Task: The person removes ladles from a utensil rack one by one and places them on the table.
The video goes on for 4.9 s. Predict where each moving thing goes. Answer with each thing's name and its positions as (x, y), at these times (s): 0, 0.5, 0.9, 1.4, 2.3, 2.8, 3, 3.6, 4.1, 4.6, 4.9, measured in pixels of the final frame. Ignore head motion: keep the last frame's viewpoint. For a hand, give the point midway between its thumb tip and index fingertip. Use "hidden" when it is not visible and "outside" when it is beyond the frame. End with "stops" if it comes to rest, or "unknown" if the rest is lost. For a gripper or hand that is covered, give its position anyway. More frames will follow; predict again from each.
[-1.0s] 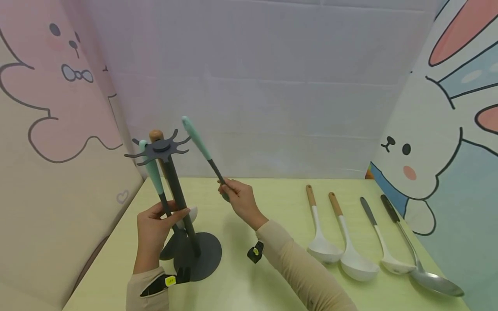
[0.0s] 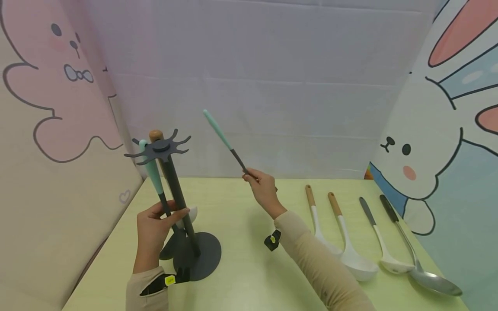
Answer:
black ladle with mint handle: (233, 152) (252, 156) (261, 164) (272, 179) (284, 209) (288, 214) (288, 216) (288, 220) (290, 223) stops
left hand: (182, 207) (182, 208) (182, 207) (182, 208) (182, 208) (182, 208) (182, 208) (181, 206) (172, 200) (171, 195) (177, 195)
right hand: (242, 173) (255, 176) (265, 183) (273, 194) (288, 221) (292, 226) (291, 227) (291, 230) (292, 232) stops

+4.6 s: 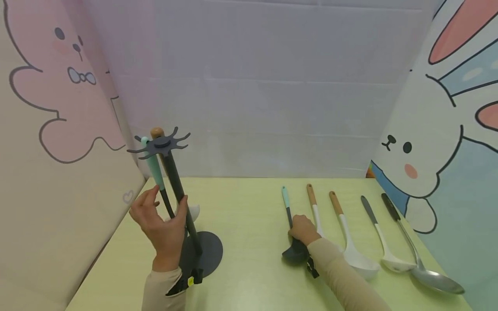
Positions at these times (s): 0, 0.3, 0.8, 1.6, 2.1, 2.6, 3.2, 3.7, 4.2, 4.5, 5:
white ladle with wooden handle: (181, 186) (181, 186) (181, 186) (181, 183) (181, 180) (180, 178) (185, 177) (191, 179) stops
black ladle with mint handle: (164, 194) (164, 194) (164, 194) (162, 180) (162, 179) (161, 178) (163, 178) (167, 180) (171, 221) stops
right hand: (293, 231) (292, 231) (293, 232) (293, 232) (292, 232) (293, 233) (280, 213) (236, 200) (203, 197) (194, 194) (194, 198)

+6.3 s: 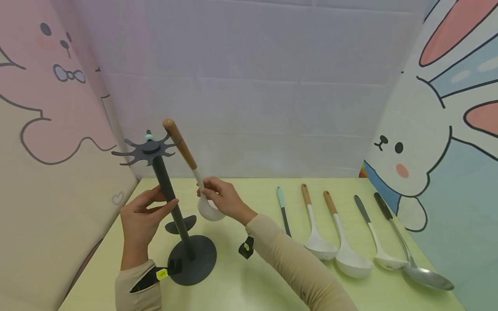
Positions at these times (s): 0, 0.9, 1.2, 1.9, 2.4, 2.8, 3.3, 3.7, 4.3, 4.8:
white ladle with wooden handle: (196, 172) (231, 160) (245, 162) (258, 179) (263, 194) (258, 205) (256, 214) (256, 217) stops
black ladle with mint handle: (174, 225) (174, 225) (174, 225) (174, 225) (174, 225) (174, 225) (174, 225) (174, 225) (174, 225) (189, 223)
right hand: (198, 189) (230, 175) (241, 175) (256, 188) (261, 201) (257, 212) (255, 222) (255, 225) stops

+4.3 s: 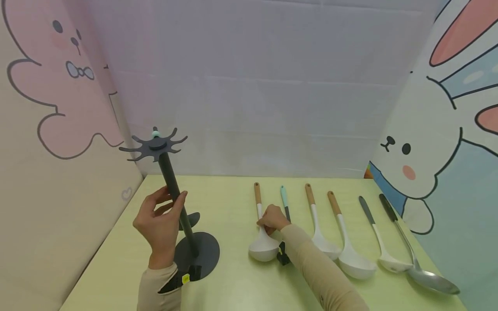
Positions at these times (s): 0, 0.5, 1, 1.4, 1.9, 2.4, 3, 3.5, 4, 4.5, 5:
black ladle with mint handle: (192, 219) (193, 219) (193, 219) (194, 220) (180, 183) (184, 185) (185, 186) (187, 187) (190, 186) (191, 184) (198, 175)
right hand: (259, 225) (259, 225) (263, 218) (258, 205) (232, 201) (209, 199) (190, 206) (191, 215) (195, 215) (196, 211) (200, 204)

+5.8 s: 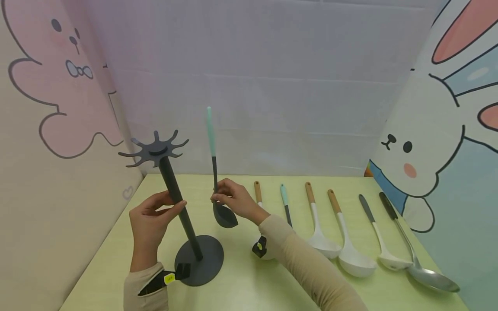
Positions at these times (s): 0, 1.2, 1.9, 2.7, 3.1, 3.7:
black ladle with mint handle: (215, 168) (241, 190) (237, 206) (235, 214) (234, 216) (237, 217)
right hand: (212, 195) (238, 205) (237, 219) (237, 225) stops

